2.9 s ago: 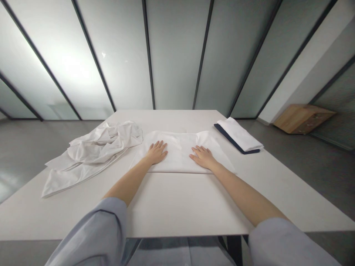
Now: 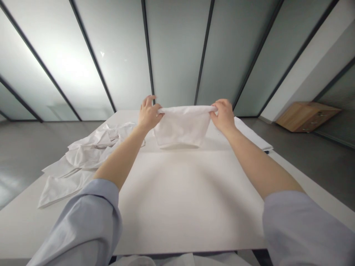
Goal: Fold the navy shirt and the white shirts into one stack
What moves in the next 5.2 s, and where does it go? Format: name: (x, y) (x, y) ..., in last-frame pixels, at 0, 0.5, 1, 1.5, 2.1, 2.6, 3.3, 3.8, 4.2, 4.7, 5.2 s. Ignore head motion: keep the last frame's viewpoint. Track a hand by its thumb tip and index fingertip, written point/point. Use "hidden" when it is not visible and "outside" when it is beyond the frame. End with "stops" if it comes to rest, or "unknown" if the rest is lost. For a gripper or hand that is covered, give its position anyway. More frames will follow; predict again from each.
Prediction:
white shirt: (184, 126) (180, 145) (179, 144) (179, 147) (177, 144) (180, 147) (184, 155) (185, 154) (200, 147) (238, 129) (243, 128)
left hand: (162, 115)/(162, 111) (157, 158)/(162, 152) (157, 154)/(162, 150) (162, 142)/(160, 143) (161, 138)/(157, 135) (160, 143)/(161, 139) (157, 140)/(157, 136) stops
right hand: (211, 112)/(210, 109) (204, 158)/(197, 152) (200, 157)/(196, 150) (203, 150)/(198, 149) (202, 146)/(199, 140) (200, 151)/(196, 142) (195, 156)/(194, 151) (194, 154)/(195, 153) (209, 146)/(209, 146) (244, 126)/(252, 128) unknown

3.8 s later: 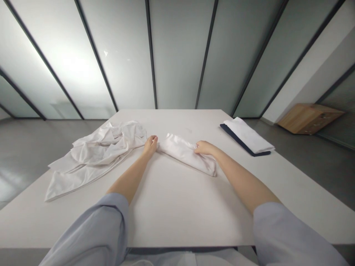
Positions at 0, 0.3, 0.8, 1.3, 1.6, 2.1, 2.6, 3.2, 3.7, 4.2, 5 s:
white shirt: (186, 153) (201, 147) (239, 129) (245, 129) (247, 128) (246, 126) (248, 129) stops
white shirt: (109, 143) (109, 143) (109, 143) (109, 143) (109, 143) (109, 143) (109, 143) (109, 143) (109, 143) (109, 143) (113, 123)
left hand: (156, 138)/(157, 137) (157, 138)/(158, 138) (157, 139)/(159, 138) (158, 138)/(159, 138) (158, 139)/(159, 138) (158, 139)/(159, 138) (162, 143)/(162, 142) (164, 148)/(164, 145) (164, 149)/(164, 145) (149, 140)/(146, 132) (125, 113)/(126, 111)
right hand: (195, 153)/(196, 152) (210, 146)/(210, 145) (245, 127)/(254, 129) unknown

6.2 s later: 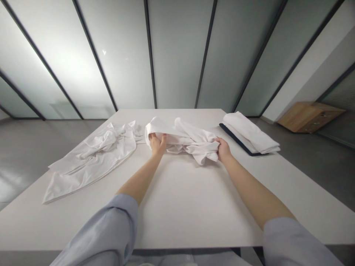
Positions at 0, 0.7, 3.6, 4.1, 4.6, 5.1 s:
white shirt: (184, 138) (174, 147) (184, 152) (200, 154) (188, 145) (185, 146)
left hand: (162, 134)/(156, 129) (170, 140)/(171, 136) (190, 146)/(196, 149) (176, 162)/(177, 150) (167, 157)/(163, 149) (173, 157)/(170, 156)
right hand: (208, 140)/(205, 136) (179, 151)/(179, 151) (198, 153)/(197, 153) (216, 133)/(214, 131) (197, 129)/(196, 127) (189, 148)/(192, 149)

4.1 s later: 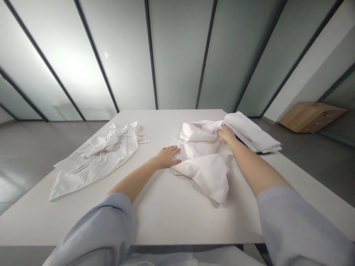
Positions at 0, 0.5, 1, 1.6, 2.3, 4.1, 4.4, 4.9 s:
white shirt: (203, 153) (191, 143) (188, 145) (189, 145) (188, 145) (191, 137) (187, 142) (184, 158)
left hand: (179, 161)/(180, 149) (170, 157)/(166, 148) (176, 155)/(172, 155) (171, 149)/(170, 143) (171, 155)/(165, 148) (164, 134)/(168, 132) (157, 130)/(159, 139) (166, 149)/(165, 143)
right hand: (218, 132)/(216, 130) (200, 128)/(198, 126) (192, 146)/(195, 149) (184, 166)/(183, 153) (222, 148)/(223, 149) (198, 132)/(193, 135) (204, 136)/(200, 142) (196, 153)/(197, 147)

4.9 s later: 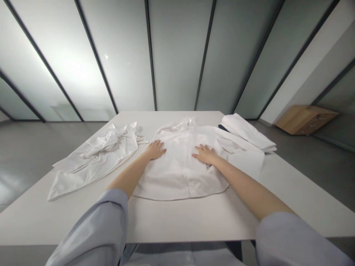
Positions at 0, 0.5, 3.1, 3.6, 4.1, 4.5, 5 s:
white shirt: (182, 159) (182, 175) (186, 169) stops
left hand: (165, 150)/(163, 144) (170, 153)/(161, 156) (173, 143)/(171, 141) (174, 138)/(174, 139) unknown
right hand: (193, 154)/(195, 148) (199, 149)/(203, 150) (226, 103)/(210, 106) (197, 152)/(196, 145) (208, 144)/(206, 144) (217, 141)/(216, 137) (215, 152)/(220, 147)

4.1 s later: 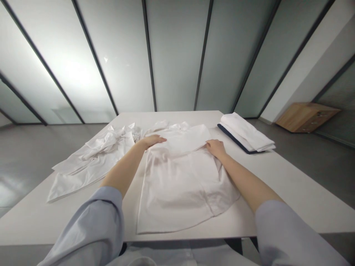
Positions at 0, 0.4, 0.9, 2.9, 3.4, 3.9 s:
right hand: (207, 144)/(204, 143) (215, 140)/(215, 136) (214, 152)/(219, 146) (206, 154)/(205, 149) stops

